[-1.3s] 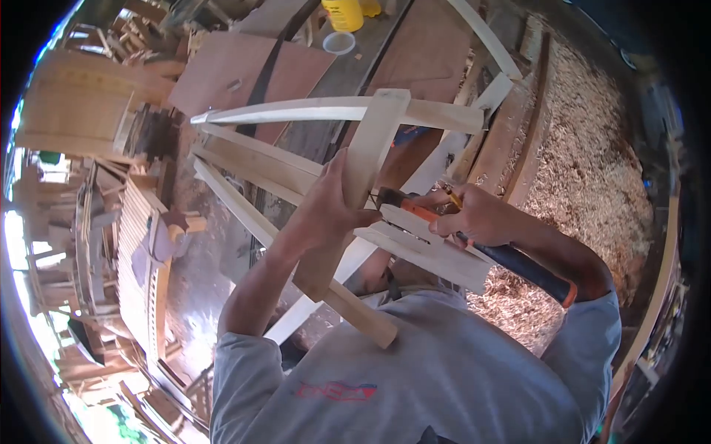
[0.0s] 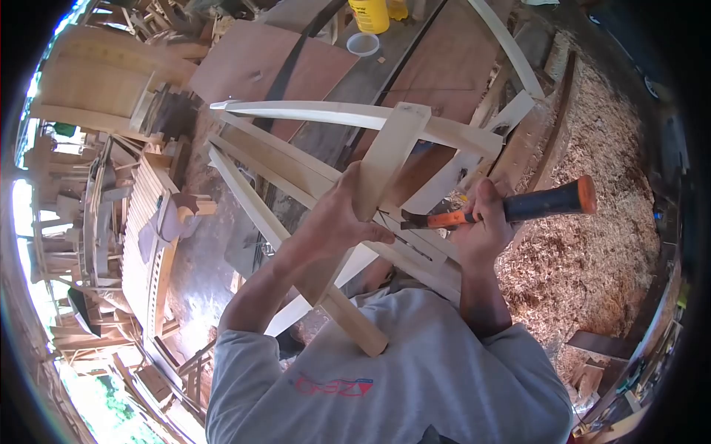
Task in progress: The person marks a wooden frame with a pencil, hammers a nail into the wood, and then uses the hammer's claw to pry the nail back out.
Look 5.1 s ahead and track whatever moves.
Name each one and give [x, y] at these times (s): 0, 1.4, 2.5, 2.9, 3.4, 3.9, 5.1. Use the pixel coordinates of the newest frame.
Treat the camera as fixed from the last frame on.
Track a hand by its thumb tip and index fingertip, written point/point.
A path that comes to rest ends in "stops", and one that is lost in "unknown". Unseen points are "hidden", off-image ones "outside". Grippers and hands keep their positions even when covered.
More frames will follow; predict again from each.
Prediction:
claw hammer with orange and black handle: [489, 211] [415, 122] [464, 151] [483, 184] [450, 133] [447, 125] [425, 253]
yellow pencil: [461, 200] hidden [434, 158] [431, 154] [427, 150] hidden hidden
left hand: [393, 237]/[374, 162] [407, 222]/[363, 165] [406, 226]/[373, 165] [401, 227]/[370, 164] [402, 216]/[371, 168] [401, 225]/[369, 163] [387, 221]/[365, 161]
right hand: [481, 179]/[483, 209] [380, 102]/[403, 116] [446, 118]/[454, 141] [452, 163]/[478, 183] [428, 96]/[442, 118] [428, 88]/[419, 104] [418, 238]/[424, 233]

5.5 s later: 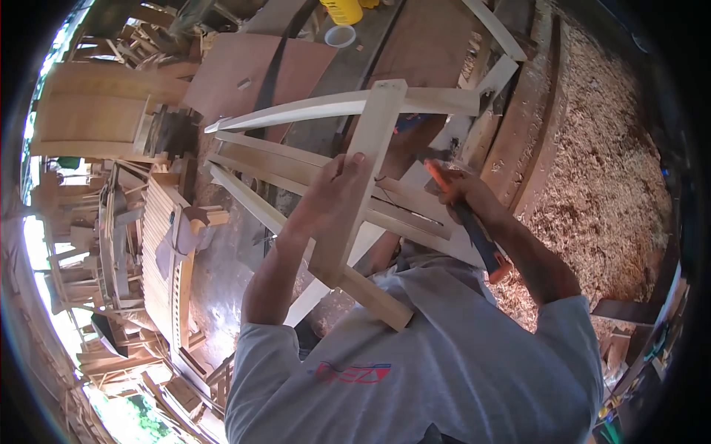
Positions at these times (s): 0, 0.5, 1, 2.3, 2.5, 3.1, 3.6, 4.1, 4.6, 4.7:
claw hammer with orange and black handle: [459, 208] [469, 235] [508, 207] [431, 227] [513, 212] [428, 231] [474, 210] [498, 191] [497, 145] [466, 177]
left hand: [363, 153]/[362, 162] [360, 144]/[368, 162] [358, 146]/[365, 165] [355, 143]/[360, 164] [352, 149]/[356, 171] [353, 149]/[358, 168] [354, 150]/[352, 176] [351, 149]/[352, 173] [359, 151]/[362, 169] [359, 155]/[362, 173]
right hand: [446, 195]/[440, 178] [466, 237]/[459, 230] [501, 214]/[498, 202] [437, 229]/[436, 213] [498, 217]/[500, 200] [427, 239]/[420, 230] [470, 218]/[462, 211] [497, 184]/[484, 179] [478, 154]/[472, 162] [451, 174]/[449, 181]

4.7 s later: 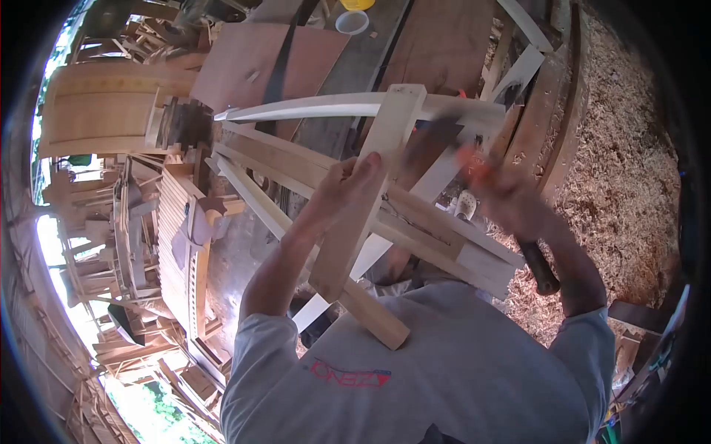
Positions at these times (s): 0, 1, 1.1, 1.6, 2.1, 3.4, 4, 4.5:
claw hammer with orange and black handle: [491, 186] [489, 166] [515, 131] [498, 151] [489, 176] [415, 251] [420, 226] [423, 220]
pale wooden frame with curved legs: [360, 195] [367, 184] [368, 186] [368, 185] [367, 184] [365, 181] [368, 191] [369, 181]
left hand: [374, 157]/[378, 174] [373, 147]/[379, 166] [375, 149]/[380, 168] [374, 150]/[382, 168] [372, 152]/[377, 168] [382, 137]/[381, 157] [378, 150]/[379, 172] [380, 138]/[373, 169]
right hand: [475, 183]/[472, 189] [472, 166]/[478, 181] [499, 125]/[499, 145] [481, 172]/[479, 148] [470, 173]/[471, 185] [404, 257]/[400, 246] [416, 221]/[408, 223] [422, 213]/[415, 216]

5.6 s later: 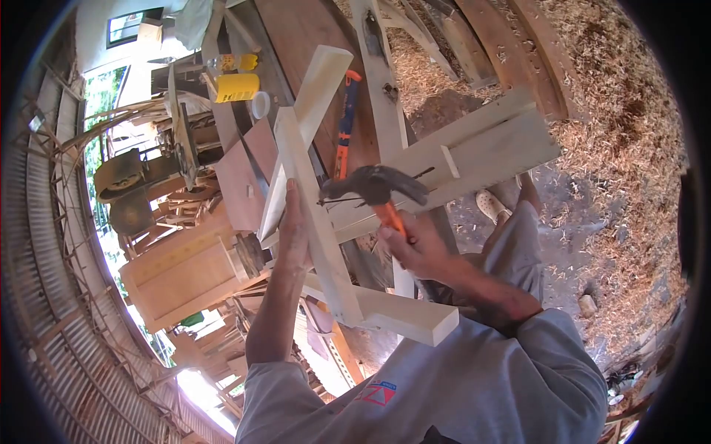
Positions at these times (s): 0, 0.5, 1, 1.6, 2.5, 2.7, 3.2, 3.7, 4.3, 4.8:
claw hammer with orange and black handle: [393, 225] [443, 207] [487, 199] [387, 244] [384, 241] [437, 190] [354, 27] [294, 60] [300, 69] [300, 69]
pale wooden frame with curved legs: [313, 213] [310, 219] [310, 224] [313, 228] [313, 229] [317, 229] [318, 232] [329, 219] [350, 219] [351, 216]
left hand: [287, 176]/[321, 193] [282, 187]/[313, 206] [282, 187]/[313, 203] [281, 187]/[315, 197] [283, 190]/[319, 194] [284, 192]/[314, 191] [331, 223]/[307, 203] [342, 218]/[303, 194] [342, 231]/[300, 205] [348, 226]/[303, 207]
right hand: [381, 234]/[384, 235] [424, 223]/[416, 226] [485, 196]/[467, 216] [373, 248]/[381, 246] [380, 231]/[382, 234] [422, 187]/[425, 205] [348, 22]/[376, 21] [314, 25]/[321, 19] [463, 124]/[475, 101] [451, 118]/[468, 92]

